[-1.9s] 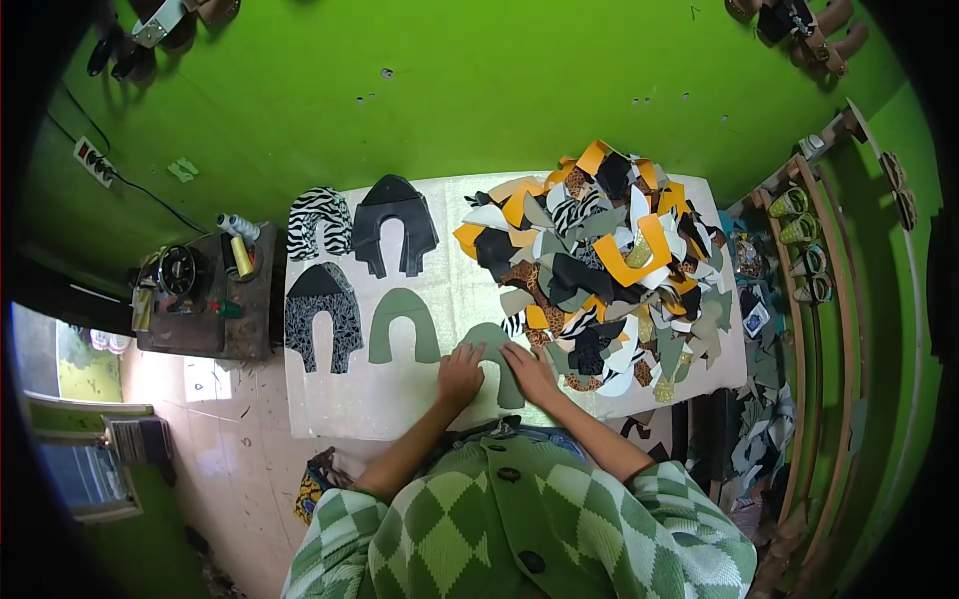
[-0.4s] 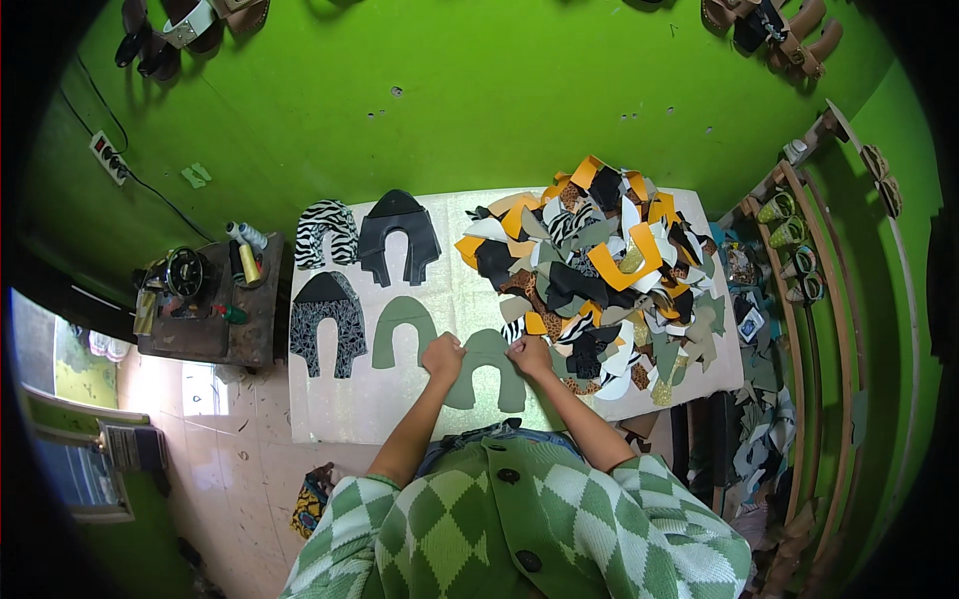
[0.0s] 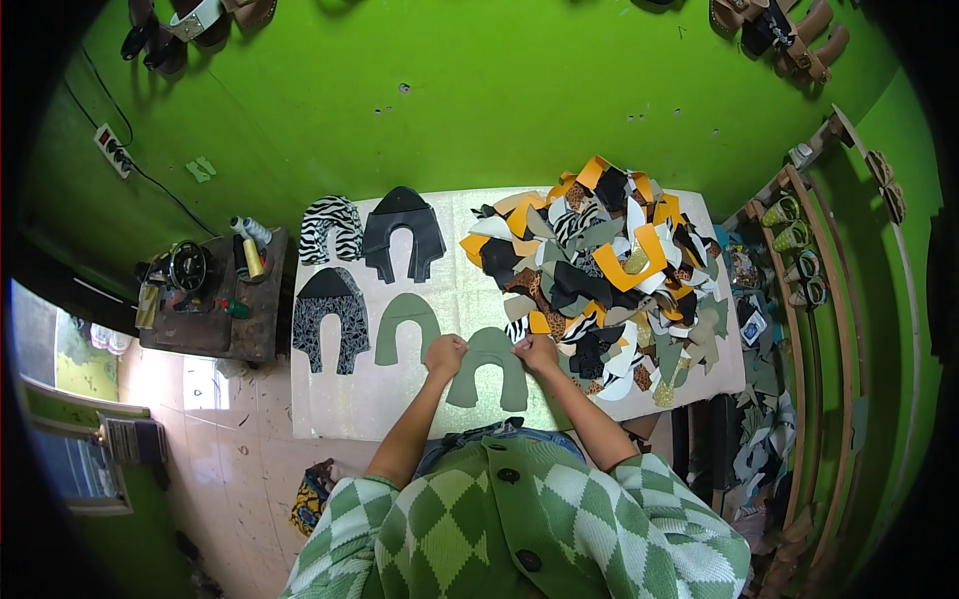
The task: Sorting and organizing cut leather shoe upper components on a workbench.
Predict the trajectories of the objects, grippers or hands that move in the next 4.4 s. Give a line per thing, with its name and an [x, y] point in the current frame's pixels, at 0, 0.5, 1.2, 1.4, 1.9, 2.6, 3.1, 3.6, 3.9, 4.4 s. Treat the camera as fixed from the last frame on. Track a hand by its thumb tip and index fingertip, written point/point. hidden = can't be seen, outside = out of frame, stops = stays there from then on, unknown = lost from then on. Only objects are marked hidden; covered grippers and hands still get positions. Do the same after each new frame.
green leather shoe upper with toe cap: [489, 350] [441, 332] [410, 318] [410, 314] stops
left hand: [467, 349]/[463, 347] [416, 338]/[412, 335] [391, 327]/[388, 325] [392, 323]/[389, 321] [391, 321]/[387, 319] [389, 318]/[386, 317] [397, 329]/[396, 316] [414, 343]/[405, 320] [405, 335]/[400, 313] [475, 361]/[479, 338]
right hand: [511, 352]/[519, 351] [462, 335]/[468, 335] [434, 329]/[440, 327] [434, 321]/[440, 319] [434, 320]/[441, 318] [433, 317]/[438, 315] [429, 326]/[420, 315] [435, 341]/[423, 321] [437, 334]/[422, 318] [601, 367]/[599, 357]

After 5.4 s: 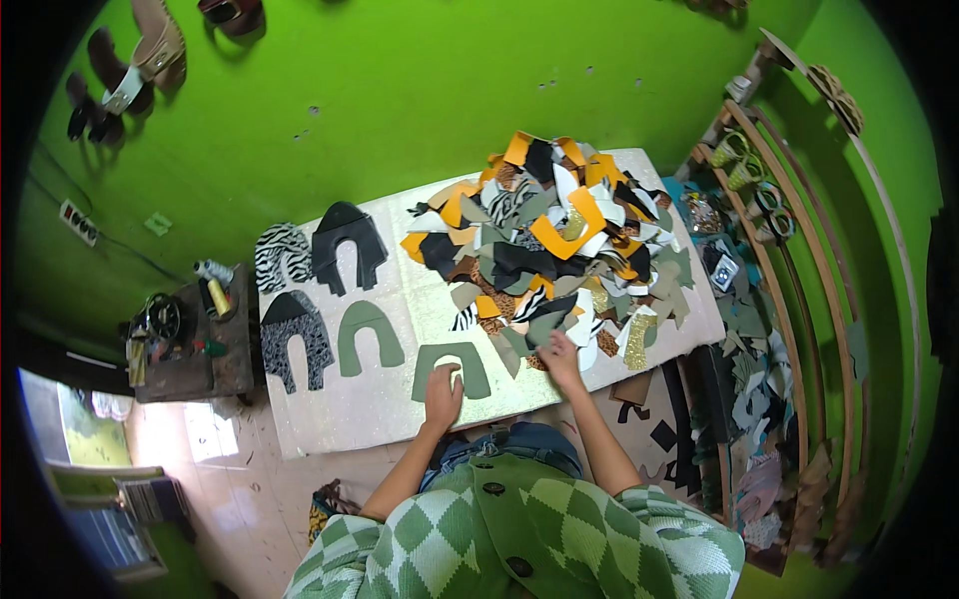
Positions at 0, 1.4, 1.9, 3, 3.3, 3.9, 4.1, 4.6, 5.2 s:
green leather toe cap: [544, 326] [454, 337] stops
left hand: [459, 381]/[457, 370] [437, 346]/[432, 340] [435, 344]/[430, 339] [445, 380]/[435, 353] [444, 380]/[434, 353] [448, 379]/[434, 353] [448, 379]/[434, 352] [440, 376]/[431, 351] [444, 375]/[445, 351]
right hand: [536, 351]/[545, 335] [475, 341]/[481, 337] [474, 341]/[483, 336] [478, 344]/[478, 334] [477, 340]/[478, 336] [475, 340]/[478, 337] [476, 339]/[478, 337] [477, 342]/[479, 335] [470, 367]/[469, 359]

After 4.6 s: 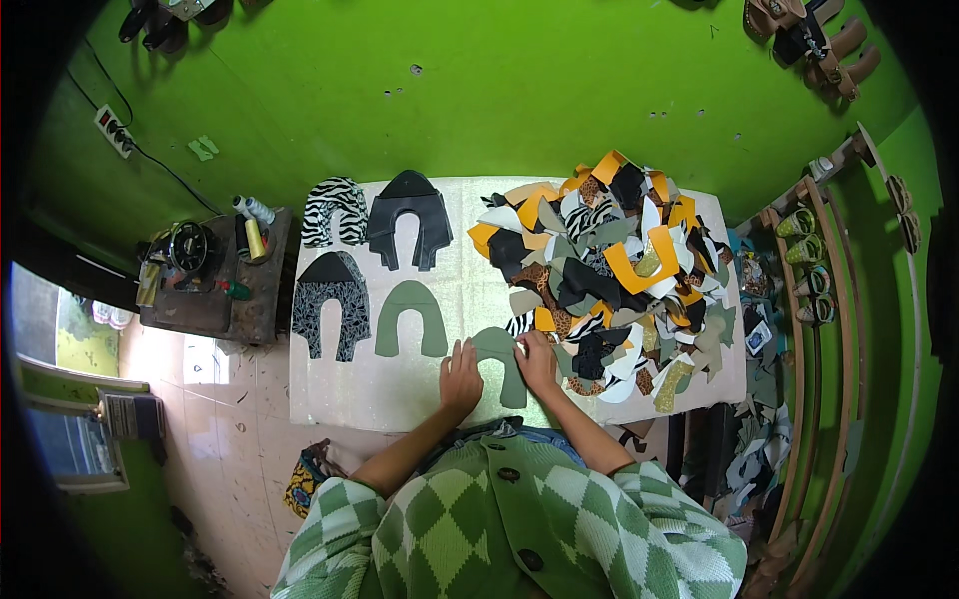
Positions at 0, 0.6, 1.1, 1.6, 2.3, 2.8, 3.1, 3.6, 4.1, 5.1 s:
left hand: [474, 374]/[470, 347] [478, 374]/[484, 351] [480, 377]/[487, 352] [481, 376]/[489, 351] [492, 380]/[494, 351] [467, 342]/[461, 339] stops
right hand: [519, 349]/[523, 342] [506, 372]/[506, 363] [511, 372]/[504, 352] [509, 373]/[504, 354] [522, 377]/[513, 359] [520, 355]/[525, 353] [518, 353]/[521, 353] [519, 357]/[522, 355] [522, 356]/[521, 353] [513, 348]/[519, 346]

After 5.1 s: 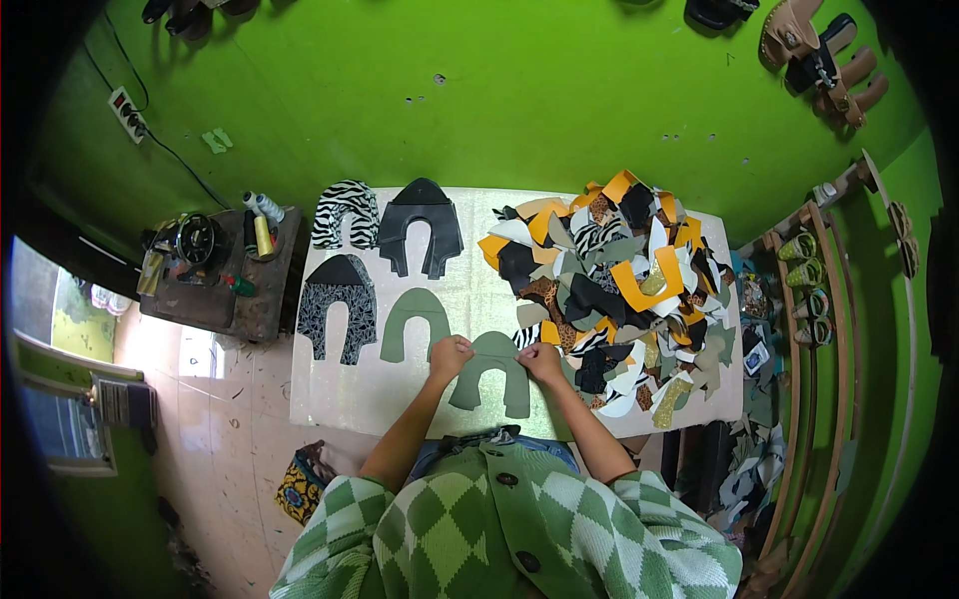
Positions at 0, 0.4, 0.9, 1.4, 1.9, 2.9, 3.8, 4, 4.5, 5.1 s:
green U-shaped leather piece: [493, 361] [466, 345] [423, 318] [421, 317] [420, 316] stops
green leather toe cap: [493, 343] [465, 328] [422, 302] stops
green leather toe cap: hidden hidden hidden hidden hidden hidden hidden [657, 349] [582, 344] [548, 343]
left hand: [474, 353]/[466, 348] [444, 342]/[438, 339] [406, 315]/[400, 309] [404, 315]/[399, 307] [397, 317]/[393, 305] [445, 345]/[433, 320] [487, 381]/[486, 354] [485, 385]/[485, 359] [487, 385]/[489, 360] [473, 380]/[474, 362]
right hand: [516, 360]/[522, 358] [490, 342]/[494, 343] [446, 319]/[450, 320] [445, 319]/[450, 318] [449, 322]/[452, 311] [604, 391]/[610, 378] [646, 348]/[655, 355] [645, 357]/[648, 361] [593, 366]/[591, 365] [563, 353]/[565, 346]

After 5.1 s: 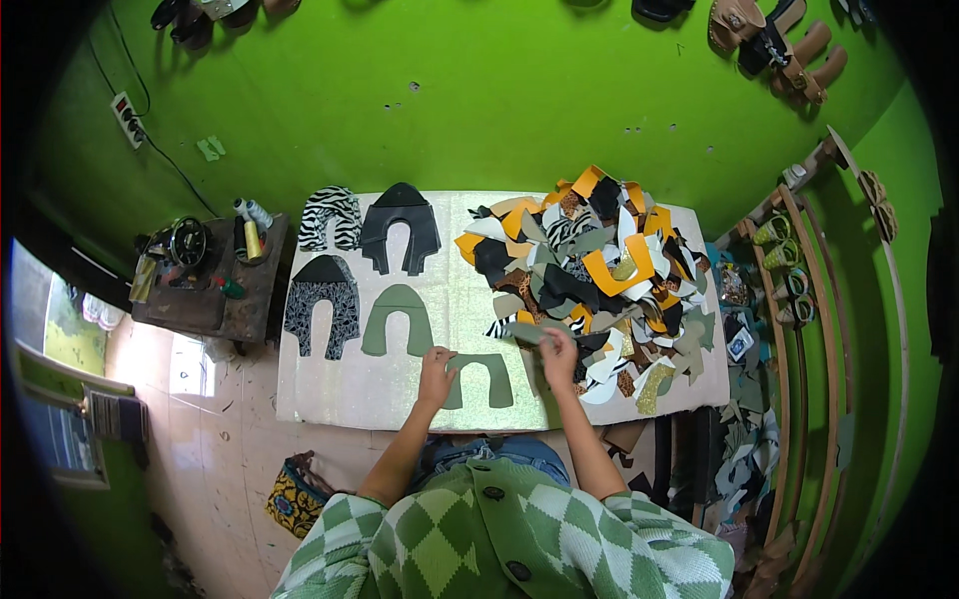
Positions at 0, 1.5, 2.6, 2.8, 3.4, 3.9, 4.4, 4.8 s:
green leather toe cap: [526, 332] [479, 344] [475, 350] stops
left hand: [455, 373]/[455, 355] [464, 350]/[458, 346] [459, 357]/[450, 355] [459, 357]/[451, 354] [456, 357]/[452, 349] [459, 387]/[464, 363] stops
right hand: [542, 342]/[543, 335] [497, 349]/[500, 347] [494, 358]/[500, 355] [494, 358]/[500, 355] [495, 360]/[500, 353] [485, 378]/[477, 360] [493, 380]/[477, 362] [511, 381]/[496, 363]

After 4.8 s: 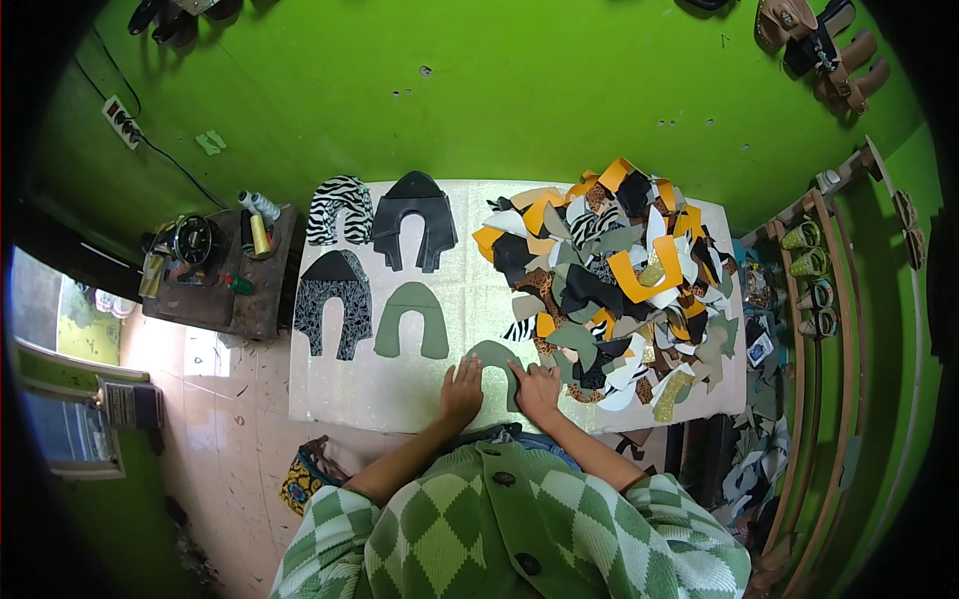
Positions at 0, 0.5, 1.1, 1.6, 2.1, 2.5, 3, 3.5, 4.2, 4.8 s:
green U-shaped leather piece: [493, 362] [493, 362] [493, 362] [491, 360] [477, 345] [425, 314] [415, 306] stops
green leather toe cap: [489, 350] [489, 350] [489, 350] [491, 349] [477, 332] [426, 301] [416, 294] stops
left hand: [475, 386]/[477, 363] [474, 389]/[477, 364] [474, 387]/[471, 361] [467, 375]/[455, 353] [452, 344]/[448, 341] [403, 308]/[401, 305] [394, 305]/[392, 303] [398, 336]/[392, 320] [417, 340]/[415, 325] [493, 360]/[499, 341]
right hand: [528, 383]/[513, 364] [537, 380]/[529, 360] [530, 384]/[516, 364] [519, 361]/[523, 350] [506, 345]/[507, 344] [451, 313]/[450, 314] [443, 307]/[449, 307] [443, 334]/[457, 322] [490, 351]/[484, 339] [572, 332]/[574, 317]

